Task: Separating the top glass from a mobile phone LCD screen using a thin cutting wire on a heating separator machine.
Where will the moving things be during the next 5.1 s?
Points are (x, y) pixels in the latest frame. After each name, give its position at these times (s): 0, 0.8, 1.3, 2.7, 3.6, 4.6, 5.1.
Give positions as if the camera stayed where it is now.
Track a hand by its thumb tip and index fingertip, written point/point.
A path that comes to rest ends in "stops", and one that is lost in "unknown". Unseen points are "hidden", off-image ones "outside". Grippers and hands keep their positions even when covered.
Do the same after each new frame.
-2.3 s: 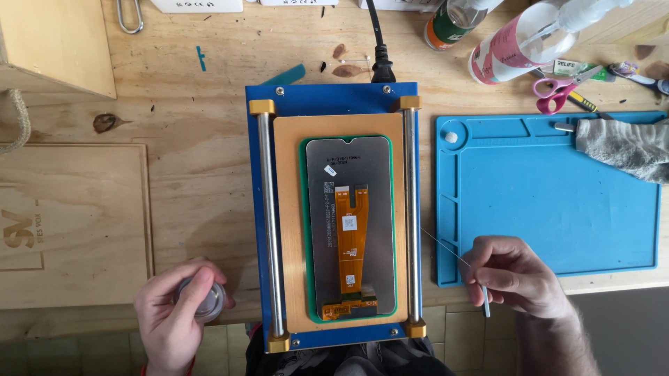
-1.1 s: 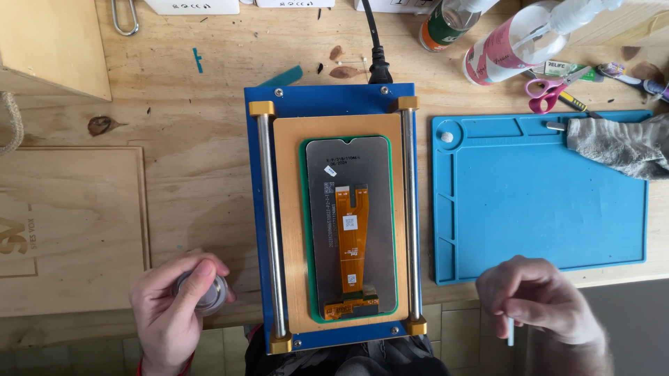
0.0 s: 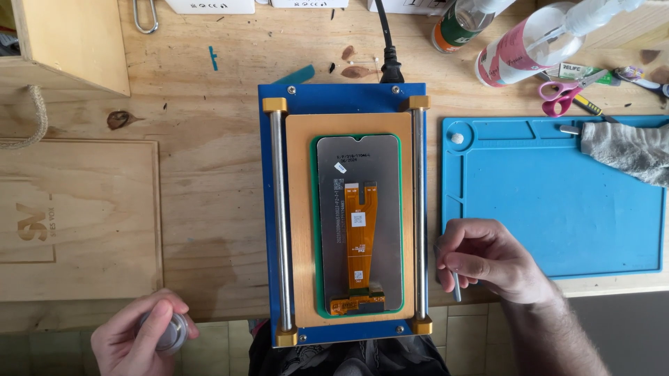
round plastic spool of cutting wire: (163, 330) (221, 281) (229, 300) (172, 345) (218, 297) (170, 372) outside
small silver metal rod: (456, 283) (496, 319) (507, 287) (464, 295) (500, 319) (462, 275) (452, 285)
left hand: (166, 304)/(182, 308) (230, 259)/(244, 269) (234, 273)/(256, 282) (173, 321)/(196, 329) (223, 271)/(244, 284) (175, 345)/(198, 348) (158, 360)/(182, 363)
right hand: (448, 259)/(447, 268) (492, 301)/(488, 306) (510, 260)/(505, 273) (459, 269)/(462, 277) (497, 293)/(500, 306) (454, 249)/(456, 259) (447, 260)/(445, 268)

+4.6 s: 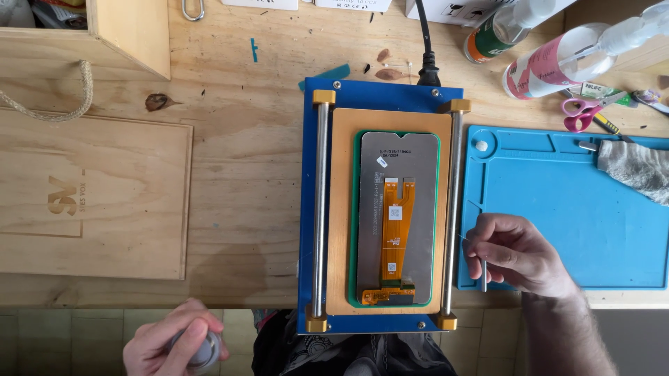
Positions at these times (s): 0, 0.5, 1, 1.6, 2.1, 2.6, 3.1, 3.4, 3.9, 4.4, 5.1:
round plastic spool of cutting wire: (197, 349) (180, 362) (208, 327) (251, 317) (250, 319) (202, 353) (184, 353) (191, 323) (247, 287) (263, 275) (232, 310)
small silver metal rod: (484, 274) (475, 282) (494, 308) (522, 324) (515, 304) (483, 289) (471, 287) (478, 300) (499, 336) (519, 335) (501, 290)
left hand: (203, 323)/(222, 328) (185, 337)/(206, 343) (213, 303)/(235, 314) (266, 293)/(284, 308) (260, 297)/(278, 309) (211, 331)/(229, 335) (187, 327)/(208, 333) (189, 301)/(206, 302) (261, 282)/(241, 273) (278, 259)/(287, 267) (243, 284)/(259, 303)
right hand: (477, 249)/(478, 259) (471, 258)/(468, 266) (491, 283)/(488, 290) (520, 298)/(517, 310) (514, 278)/(511, 290) (476, 266)/(479, 274) (465, 265)/(462, 272) (470, 278)/(468, 283) (498, 314)/(491, 320) (522, 312)/(515, 320) (505, 265)/(501, 275)

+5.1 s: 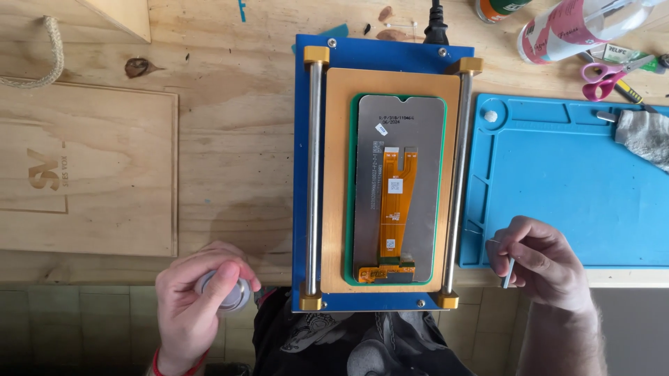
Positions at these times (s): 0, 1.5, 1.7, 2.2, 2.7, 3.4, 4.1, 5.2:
round plastic spool of cutting wire: (225, 290) (258, 264) (260, 266) (246, 297) (192, 334) (194, 305) (235, 277) (222, 322)
small silver metal rod: (509, 270) (526, 331) (528, 323) (522, 292) (488, 268) (476, 276) (511, 313) (501, 281)
left hand: (235, 263)/(253, 283) (278, 246)/(288, 256) (277, 246)/(287, 256) (257, 266)/(273, 284) (203, 310)/(222, 313) (200, 296)/(194, 282) (249, 258)/(259, 262) (231, 297)/(250, 301)
right hand: (515, 244)/(510, 255) (522, 309)/(520, 319) (533, 301)/(524, 310) (527, 265)/(523, 277) (486, 243)/(490, 254) (472, 255)/(470, 259) (509, 291)/(506, 299) (498, 254)/(495, 265)

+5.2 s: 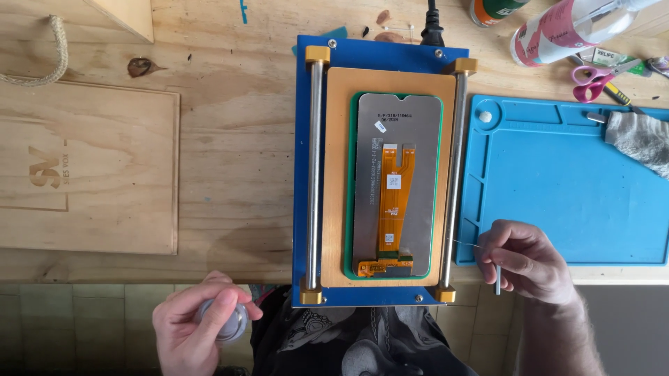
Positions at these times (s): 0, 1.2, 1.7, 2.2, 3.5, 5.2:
round plastic spool of cutting wire: (223, 317) (233, 295) (253, 275) (246, 277) (208, 306) (349, 302)
small silver metal rod: (498, 278) (500, 320) hidden hidden (505, 208) (505, 208)
left hand: (232, 292)/(250, 298) (244, 271)/(258, 280) (266, 250)/(279, 261) (259, 255)/(271, 262) (226, 285)/(239, 296) (399, 315)/(390, 295)
right hand: (494, 251)/(491, 262) (494, 296)/(491, 305) (552, 317)/(539, 321) (506, 218)/(501, 216) (500, 152)/(517, 145) (476, 358)/outside

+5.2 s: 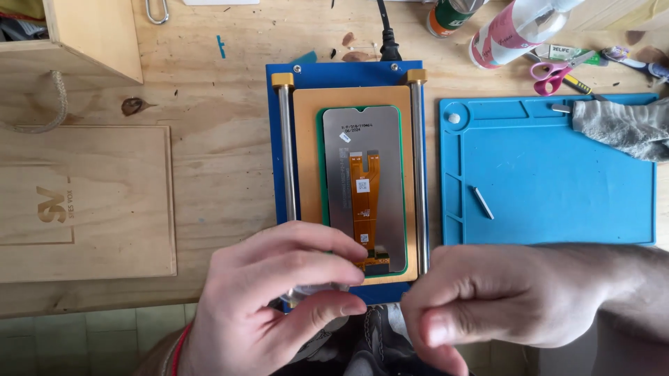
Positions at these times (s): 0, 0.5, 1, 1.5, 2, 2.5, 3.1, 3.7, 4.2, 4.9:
round plastic spool of cutting wire: (316, 290) (487, 358) (476, 363) (462, 342) (440, 297) (433, 284) (433, 277) (400, 268) (379, 262) (389, 264)
left hand: (360, 298)/(353, 281) (484, 374)/(505, 337) (483, 370)/(496, 346) (454, 351)/(447, 345) (430, 312)/(430, 290) (421, 285)/(423, 271) (416, 282)/(422, 265) (380, 263)/(394, 256) (364, 257)/(379, 252) (355, 264)/(385, 256)
right hand: (427, 328)/(455, 364) outside/(644, 367) unknown

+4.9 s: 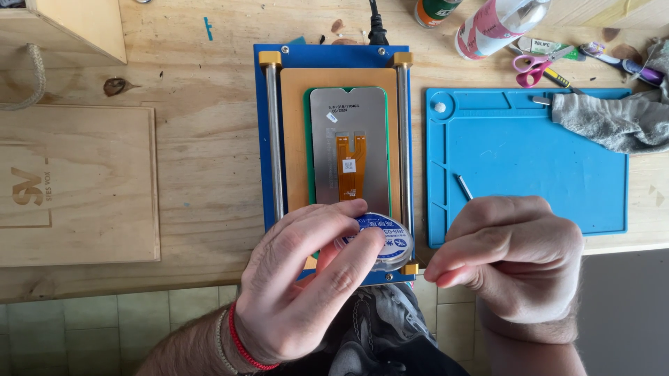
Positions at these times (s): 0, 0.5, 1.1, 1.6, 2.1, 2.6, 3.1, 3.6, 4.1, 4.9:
round plastic spool of cutting wire: (377, 241) (368, 237) (359, 239) (355, 249) (361, 252) (367, 246) (363, 244) (361, 249) (363, 256) (379, 196)
left hand: (344, 241)/(373, 234) (346, 227)/(363, 228) (327, 220)/(346, 225) (325, 221)/(343, 236) (335, 225)/(354, 236) (341, 225)/(359, 229) (337, 222)/(353, 227) (331, 221)/(354, 230) (330, 236)/(353, 239) (352, 216)/(349, 171)
right hand: (442, 269)/(433, 273) (439, 259)/(436, 257) (422, 255)/(423, 243) (412, 251)/(413, 239) (428, 250)/(435, 239) (459, 296)/(443, 268) (430, 302)/(420, 294) (426, 304)/(420, 294) (425, 264)/(429, 253) (408, 202)/(408, 195)

